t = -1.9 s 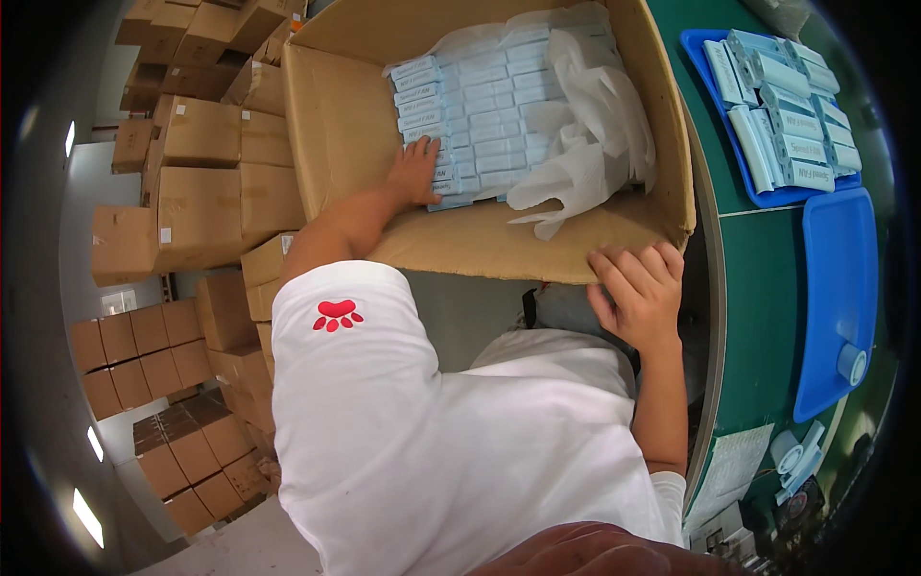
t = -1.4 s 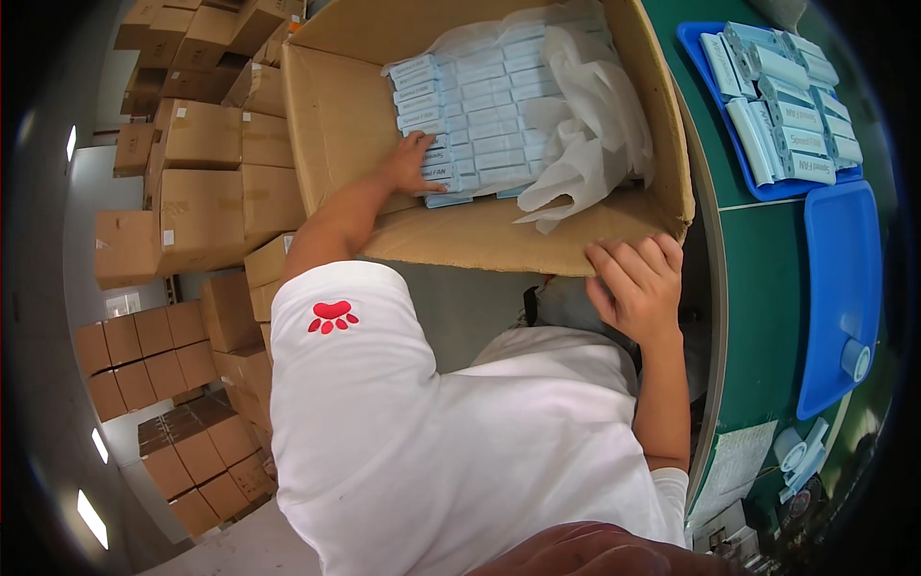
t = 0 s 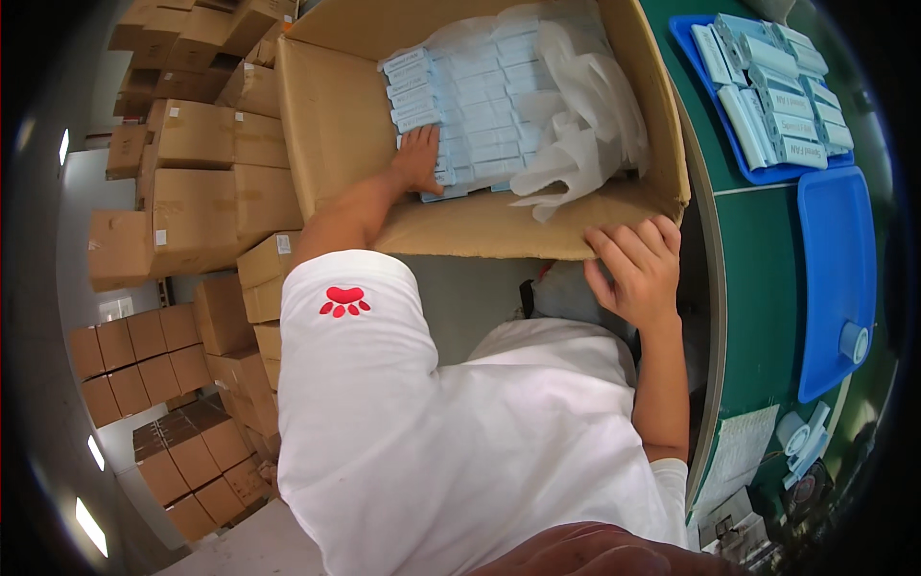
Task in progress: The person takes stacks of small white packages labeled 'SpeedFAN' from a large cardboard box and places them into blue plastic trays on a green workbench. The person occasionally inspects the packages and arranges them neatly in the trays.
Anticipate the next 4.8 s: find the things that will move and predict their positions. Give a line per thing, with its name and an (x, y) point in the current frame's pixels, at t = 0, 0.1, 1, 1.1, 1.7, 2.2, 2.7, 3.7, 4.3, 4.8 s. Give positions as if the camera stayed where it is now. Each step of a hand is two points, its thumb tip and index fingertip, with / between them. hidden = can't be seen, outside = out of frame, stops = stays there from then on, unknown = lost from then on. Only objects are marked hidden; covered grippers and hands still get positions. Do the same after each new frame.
stack of white SpeedFAN packages: (424, 158) (427, 161) outside outside (816, 85) (804, 89) (826, 91) hidden hidden hidden
stack of white SpeedFAN packages: (414, 104) (414, 104) hidden hidden hidden hidden hidden (420, 96) (429, 103) (429, 92)
large open cardboard box: (482, 118) (485, 124) (527, 85) (529, 95) (577, 87) (592, 93) (576, 78) (469, 94) (475, 81) (522, 65)
left hand: (439, 187)/(435, 126) (438, 189)/(436, 127) (576, 10)/outside (670, 5)/outside unknown
right hand: (594, 257)/(595, 236) (594, 257)/(596, 236) (578, 234)/(591, 226) (575, 233)/(589, 227) (560, 226)/(569, 223) (558, 224)/(565, 221) (561, 229)/(574, 224) (596, 245)/(597, 223) (593, 236)/(593, 216) (574, 223)/(588, 224)

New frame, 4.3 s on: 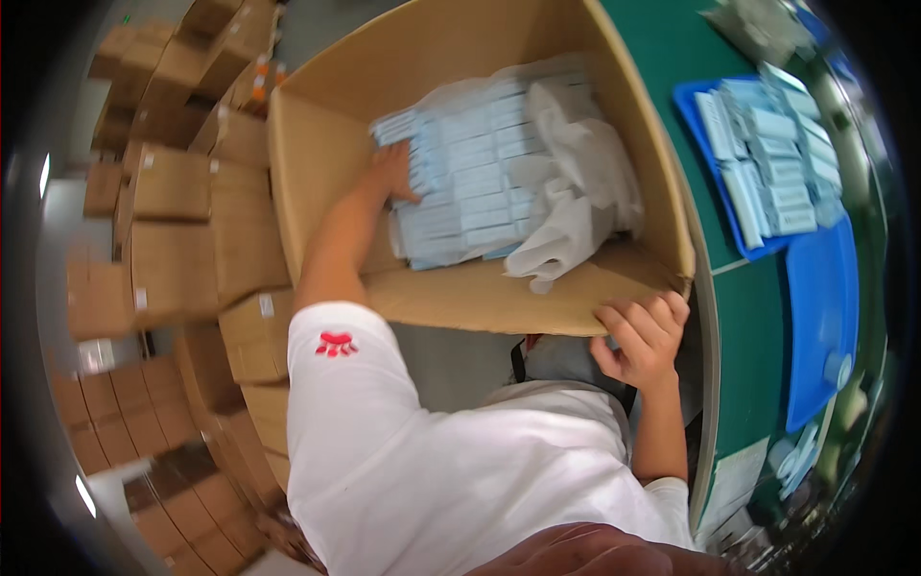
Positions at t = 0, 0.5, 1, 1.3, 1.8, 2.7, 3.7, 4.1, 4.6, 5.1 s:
stack of white SpeedFAN packages: (414, 166) (416, 158) (756, 97) (779, 155) (826, 145) (809, 145) hidden hidden hidden hidden
white SpeedFAN package: hidden hidden hidden hidden hidden hidden (401, 128) (402, 135) (404, 138) (486, 26)
white SpeedFAN package: hidden hidden hidden hidden hidden hidden (823, 256) (823, 256) (818, 242) (828, 283)
large open cardboard box: (482, 170) (490, 151) (492, 149) (497, 153) (509, 141) (502, 149) (475, 159) (492, 151) stops
left hand: (414, 199)/(405, 137) (410, 192)/(400, 122) (730, 156)/(754, 22) (761, 189)/(786, 98) (792, 142)/(850, 140) (763, 140)/(833, 139) (397, 142)/(399, 117) (399, 152)/(398, 116) (404, 158)/(399, 112) (519, 66)/outside
right hand: (602, 331)/(603, 314) (584, 321)/(599, 322) (583, 316)/(597, 316) (566, 310)/(579, 305) (561, 310)/(575, 303) (567, 319)/(576, 309) (605, 325)/(606, 311) (589, 318)/(597, 310) (796, 230)/(809, 231) (808, 286)/(821, 272)

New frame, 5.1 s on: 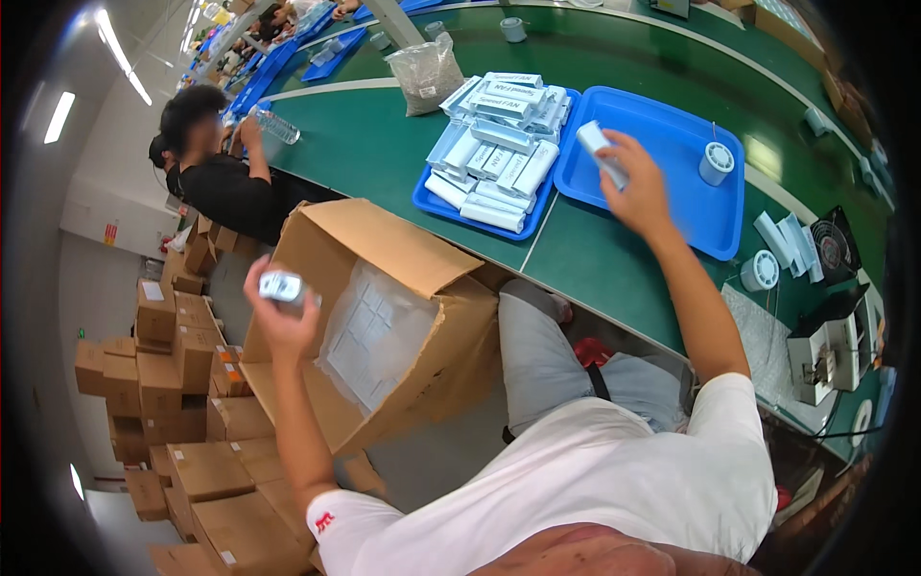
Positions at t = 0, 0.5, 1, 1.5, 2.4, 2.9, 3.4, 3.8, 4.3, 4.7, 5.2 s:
white SpeedFAN package: (282, 288) (533, 176) (531, 186) (535, 172) (504, 158) stops
white SpeedFAN package: (603, 154) (579, 238) (580, 235) (580, 235) (580, 238) (580, 238) (581, 235) (588, 248) (588, 235) (578, 239) (582, 232)
left hand: (309, 292)/(266, 259) (523, 197)/(550, 164) (542, 209)/(552, 142) (532, 189)/(548, 148) (472, 164)/(489, 145) (605, 377)/(621, 351) (625, 367)/(622, 360) (635, 370)/(633, 363) (626, 337)/(627, 327) (603, 349)/(602, 344) (659, 386)/(657, 370)
right hand: (607, 175)/(599, 154) (587, 258)/(572, 243) (587, 251)/(572, 233) (587, 250)/(573, 232) (585, 251)/(572, 234) (587, 249)/(576, 232) (593, 253)/(581, 234) (599, 277)/(589, 258) (595, 254)/(587, 237) (583, 249)/(576, 233) (581, 240)/(574, 221)

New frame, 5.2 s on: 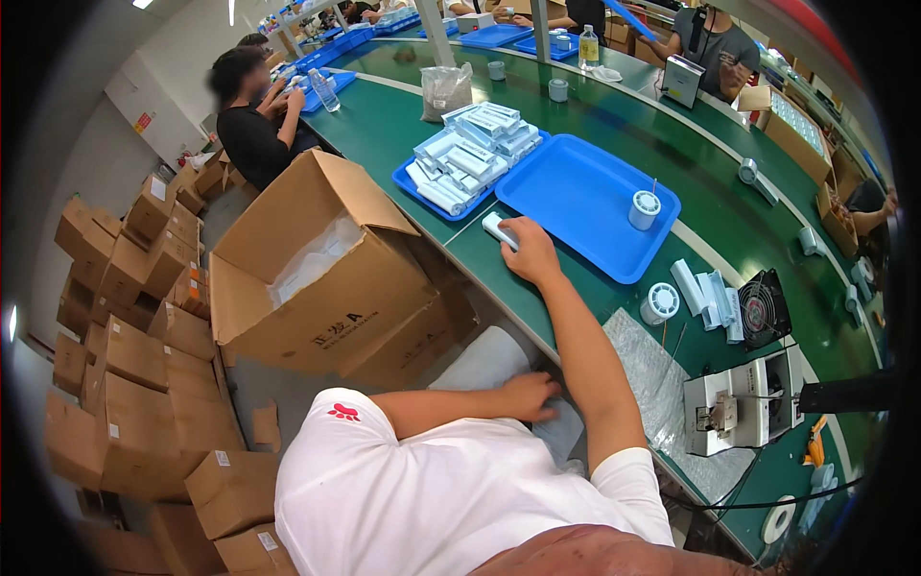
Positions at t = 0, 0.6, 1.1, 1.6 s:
left hand: (550, 411)/(552, 397) (548, 443)/(548, 438) (550, 433)/(552, 430) (493, 365)/(492, 346)

